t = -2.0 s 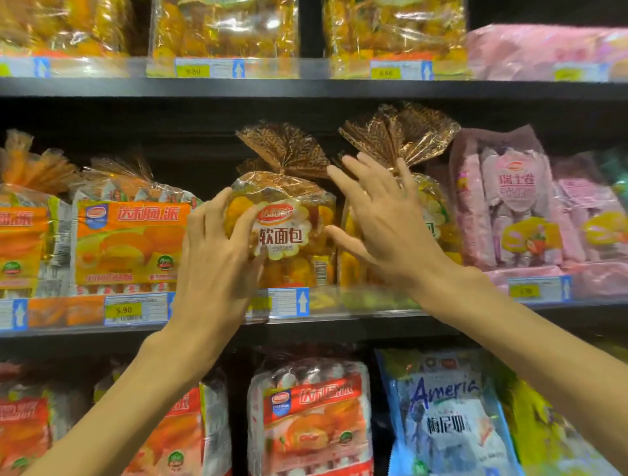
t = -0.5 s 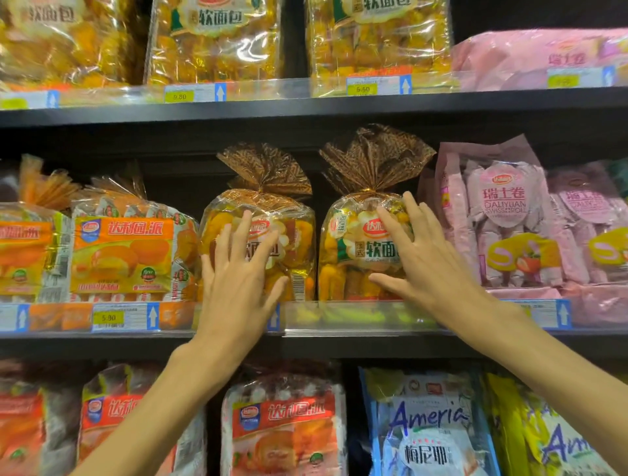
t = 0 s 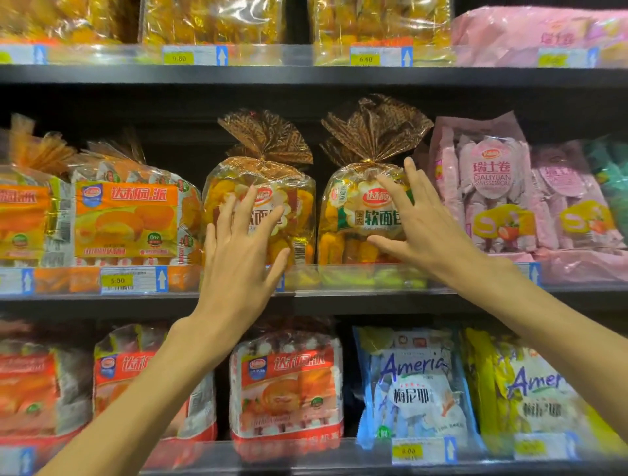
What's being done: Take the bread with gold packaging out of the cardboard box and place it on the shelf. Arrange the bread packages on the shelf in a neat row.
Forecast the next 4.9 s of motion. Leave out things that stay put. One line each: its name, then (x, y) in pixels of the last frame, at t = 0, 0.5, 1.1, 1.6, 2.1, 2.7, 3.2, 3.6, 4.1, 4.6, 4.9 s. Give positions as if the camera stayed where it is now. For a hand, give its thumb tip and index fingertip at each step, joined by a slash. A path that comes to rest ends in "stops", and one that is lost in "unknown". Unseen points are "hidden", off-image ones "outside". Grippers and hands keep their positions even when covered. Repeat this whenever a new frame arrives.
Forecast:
left hand: (289, 247)/(281, 204) (353, 312)/(342, 260) outside/(480, 433) outside outside outside outside outside outside outside outside
right hand: (368, 237)/(380, 171) (400, 279)/(411, 212) outside/(518, 391) outside outside outside outside outside outside outside outside

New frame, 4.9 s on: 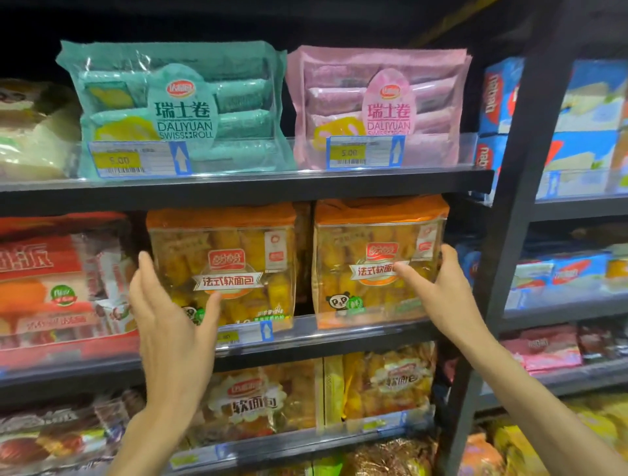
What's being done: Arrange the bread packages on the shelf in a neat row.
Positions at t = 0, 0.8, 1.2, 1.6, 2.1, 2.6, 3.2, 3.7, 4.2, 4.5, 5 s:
orange-topped French bread pack: (225, 274) (251, 267) (252, 267) (252, 278) stops
left hand: (217, 293)/(143, 256) (236, 290)/(179, 257) (237, 289)/(178, 256) (226, 311)/(172, 266) outside/(161, 458) outside outside outside outside outside outside
right hand: (398, 266)/(417, 248) (400, 262)/(429, 242) (399, 261)/(428, 244) (396, 291)/(448, 251) (308, 460)/(327, 394) outside outside outside outside outside outside

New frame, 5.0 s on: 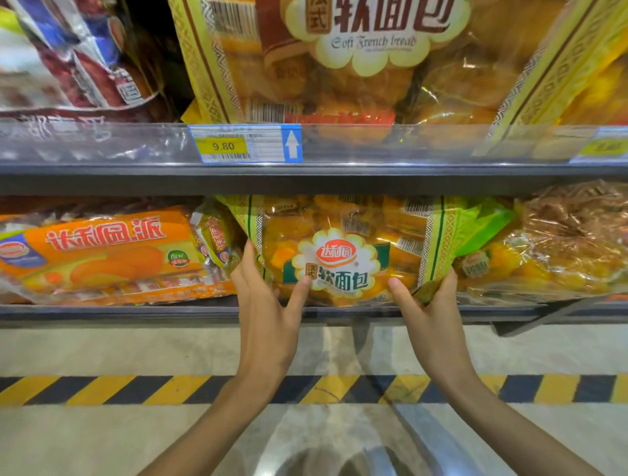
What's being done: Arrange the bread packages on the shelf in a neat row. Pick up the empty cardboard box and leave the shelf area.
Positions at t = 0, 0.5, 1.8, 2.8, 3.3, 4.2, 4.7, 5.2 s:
left hand: (304, 272)/(250, 235) (294, 302)/(269, 267) (301, 295)/(302, 237) unknown
right hand: (394, 279)/(422, 248) (396, 300)/(451, 258) (377, 298)/(387, 235) unknown

